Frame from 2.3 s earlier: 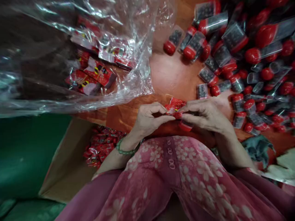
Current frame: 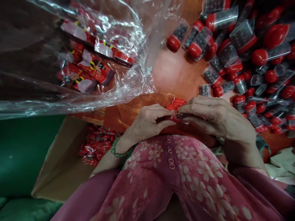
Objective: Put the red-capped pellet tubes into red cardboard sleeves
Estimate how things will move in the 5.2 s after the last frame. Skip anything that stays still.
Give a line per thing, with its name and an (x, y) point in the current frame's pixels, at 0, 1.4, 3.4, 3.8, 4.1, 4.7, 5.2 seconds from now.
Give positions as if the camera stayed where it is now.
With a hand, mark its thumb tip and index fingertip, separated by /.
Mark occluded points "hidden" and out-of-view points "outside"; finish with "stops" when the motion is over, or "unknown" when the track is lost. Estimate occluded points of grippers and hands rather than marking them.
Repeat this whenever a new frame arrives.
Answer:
red-capped pellet tube: (183, 115) (185, 122) hidden hidden hidden hidden hidden
red printed sleeve: (170, 117) (175, 127) hidden hidden hidden hidden hidden
red printed sleeve: hidden (171, 140) (171, 140) (167, 137) (164, 135) (184, 150) (207, 140)
light green cloth: (226, 142) (226, 142) (217, 131) (216, 133) (228, 140) stops
left hand: (177, 123)/(177, 117) (187, 126)/(185, 129) unknown
right hand: (188, 119)/(176, 117) (184, 122)/(184, 119) (214, 129)/(215, 119) (214, 128)/(216, 132) (193, 140)/(194, 133) (172, 141)/(172, 140) (194, 133)/(186, 127)

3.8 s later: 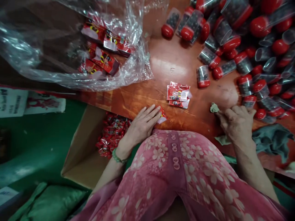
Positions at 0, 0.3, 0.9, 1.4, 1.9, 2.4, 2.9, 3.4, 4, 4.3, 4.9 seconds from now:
red-capped pellet tube: (203, 77) (203, 77) (203, 77) (203, 77) (202, 73) (199, 89) (189, 100) (180, 99) (177, 100) (180, 100) (181, 106)
red printed sleeve: (161, 115) (158, 114) (168, 112) (185, 94) (171, 87) (171, 95) (168, 101) (165, 101) (165, 102) (169, 103) (169, 112)
light green cloth: (218, 118) (230, 123) stops
left hand: (155, 122)/(163, 114) (155, 119)/(160, 116) (160, 117)/(166, 116) (179, 111)/(170, 113) (173, 102)/(170, 103) (174, 104)/(171, 103) (173, 107)/(171, 108) (174, 109)/(176, 107) (175, 110)/(175, 111) (178, 111)/(178, 111) (182, 115)/(179, 120)
right hand: (217, 114)/(219, 118) (189, 120)/(190, 114) (165, 117)/(167, 119) (184, 105)/(177, 101) (192, 74)/(201, 64) (199, 89)/(205, 82) (187, 103)/(191, 98) (177, 102)/(178, 91) (172, 103)/(175, 99) (175, 100)/(180, 98) (179, 105)/(183, 104)

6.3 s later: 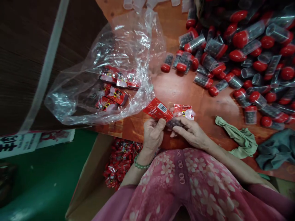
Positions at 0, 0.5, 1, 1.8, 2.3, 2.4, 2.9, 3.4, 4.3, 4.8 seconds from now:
red-capped pellet tube: (171, 122) (174, 119) (176, 120) (174, 119) (174, 121) (174, 122) (148, 144) hidden hidden hidden
red printed sleeve: (158, 110) (160, 108) (163, 110) (164, 113) (169, 119) (169, 120) (145, 143) hidden hidden hidden
left hand: (165, 118)/(171, 117) (170, 112)/(175, 113) (175, 116)/(175, 115) (171, 115)/(173, 112) (178, 122)/(175, 124) (178, 123)/(176, 125) (153, 145)/(154, 144) (132, 147)/(123, 138) (179, 122)/(185, 117) (184, 123)/(185, 119)
right hand: (172, 128)/(170, 126) (174, 127)/(174, 129) (176, 126)/(175, 127) (176, 125)/(172, 120) (173, 131)/(173, 121) (173, 132)/(174, 123) (168, 152)/(168, 140) (188, 119)/(182, 116) (190, 120)/(183, 119) (163, 72)/(162, 64)

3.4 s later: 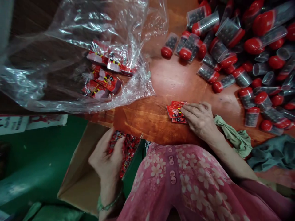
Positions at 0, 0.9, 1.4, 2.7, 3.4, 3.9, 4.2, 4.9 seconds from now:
red-capped pellet tube: (170, 46) (170, 46) (166, 47) (202, 86) (192, 114) (183, 112) (182, 111) (174, 99)
red printed sleeve: (176, 110) (180, 111) (181, 110) (180, 105) (180, 113) (172, 113) (167, 110) (160, 93)
left hand: (122, 139)/(112, 129) (175, 117)/(182, 113) (181, 119)/(183, 115) (180, 109)/(177, 108) (181, 118)/(181, 116) (181, 119)/(183, 114) (176, 114)/(175, 106) (168, 101)/(168, 104)
right hand: (185, 115)/(179, 111) (188, 117)/(180, 115) (164, 57)/(163, 46) (201, 90)/(195, 93) (193, 118)/(184, 114) (184, 116)/(176, 114) (183, 114)/(175, 111) (177, 104)/(171, 98)

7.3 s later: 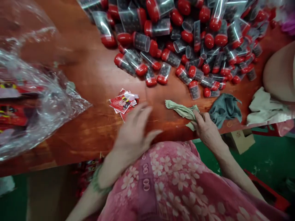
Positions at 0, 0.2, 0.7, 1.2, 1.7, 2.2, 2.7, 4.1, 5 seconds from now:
red-capped pellet tube: (136, 63) (136, 63) (136, 63) (136, 63) (134, 63) (137, 66) (132, 92) (135, 101) (140, 83)
red printed sleeve: (123, 101) (123, 101) (123, 101) (128, 100) (129, 101) (124, 99) (125, 101) (125, 100) (106, 95)
light green cloth: (184, 112) (195, 119) (187, 110) (181, 112) (166, 111) stops
left hand: (158, 134)/(153, 111) (185, 116)/(188, 111) (169, 121)/(175, 118) (127, 95)/(120, 96) (123, 95)/(126, 97) (117, 93)/(124, 96) (118, 90)/(127, 91) (127, 99)/(122, 100) (102, 92)/(104, 92)
right hand: (193, 123)/(193, 111) (198, 119)/(193, 117) (191, 117)/(190, 110) (189, 107)/(186, 104) (136, 67)/(120, 57) (133, 74)/(137, 66) (131, 93)/(132, 92) (133, 101)/(134, 99) (134, 81)/(139, 72)

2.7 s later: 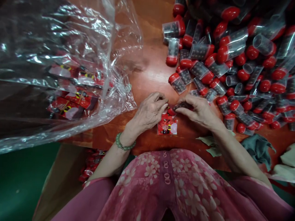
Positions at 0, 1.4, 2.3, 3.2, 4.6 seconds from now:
red-capped pellet tube: (178, 109) (176, 116) (195, 108) (177, 128) (178, 126)
red printed sleeve: (167, 113) (165, 110) (160, 107) (165, 124) (166, 132)
left hand: (167, 104)/(169, 104) (167, 110)/(162, 110) (159, 104)/(159, 104) (168, 126)/(163, 129) (173, 132)/(173, 138)
right hand: (177, 109)/(177, 109) (175, 116)/(175, 113) (194, 107)/(199, 100) (182, 135)/(178, 131) (174, 122)/(175, 116)

